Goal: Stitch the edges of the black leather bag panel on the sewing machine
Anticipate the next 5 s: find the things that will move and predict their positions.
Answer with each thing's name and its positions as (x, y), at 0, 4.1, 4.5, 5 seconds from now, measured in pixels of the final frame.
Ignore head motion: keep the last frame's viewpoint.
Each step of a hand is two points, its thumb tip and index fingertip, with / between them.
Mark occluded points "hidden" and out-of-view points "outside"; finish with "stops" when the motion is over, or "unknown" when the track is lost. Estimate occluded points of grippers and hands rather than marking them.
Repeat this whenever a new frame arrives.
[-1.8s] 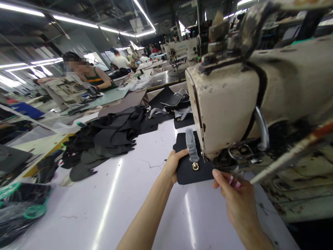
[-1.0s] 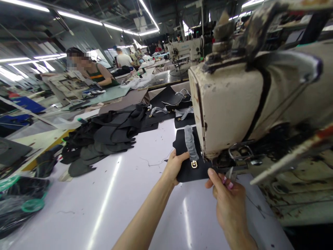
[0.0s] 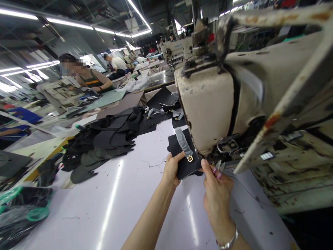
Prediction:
black leather bag panel with wrapped handle and gold buckle: (186, 153) (193, 181) (195, 180) (195, 182)
pink-handled thread snips: (218, 171) (256, 188) (242, 185) (241, 185)
left hand: (187, 151)/(185, 148) (211, 204)/(215, 203) (207, 191)/(223, 206) (209, 189)/(216, 204)
right hand: (204, 161)/(208, 181) (234, 180)/(234, 182) (225, 179)/(222, 185) (223, 184)/(217, 183)

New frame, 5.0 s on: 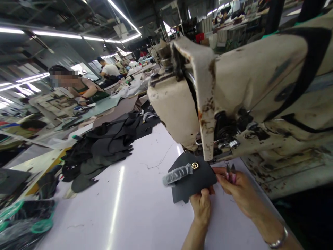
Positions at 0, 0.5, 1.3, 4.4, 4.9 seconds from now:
black leather bag panel with wrapped handle and gold buckle: (190, 178) (190, 178) (192, 179) (178, 167) (177, 168)
pink-handled thread snips: (231, 175) (231, 179) (231, 180) (217, 165) (210, 167)
right hand: (214, 176)/(210, 176) (214, 180)/(214, 189) (212, 181)/(215, 191) (200, 159)/(201, 172) (197, 160)/(200, 178)

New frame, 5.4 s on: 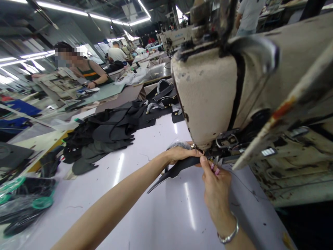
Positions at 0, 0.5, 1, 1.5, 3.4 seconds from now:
black leather bag panel with wrapped handle and gold buckle: (180, 167) (182, 184) (213, 195) (218, 193) (215, 205)
pink-handled thread snips: (215, 167) (219, 169) (234, 172) hidden (235, 179)
left hand: (204, 157)/(204, 148) (204, 153)/(205, 148) (204, 160)/(197, 155) (203, 156)/(194, 152) (215, 192)/(204, 186)
right hand: (203, 157)/(198, 168) (204, 159)/(205, 176) (210, 165)/(215, 178) (211, 166)/(212, 167) (212, 185)/(213, 185)

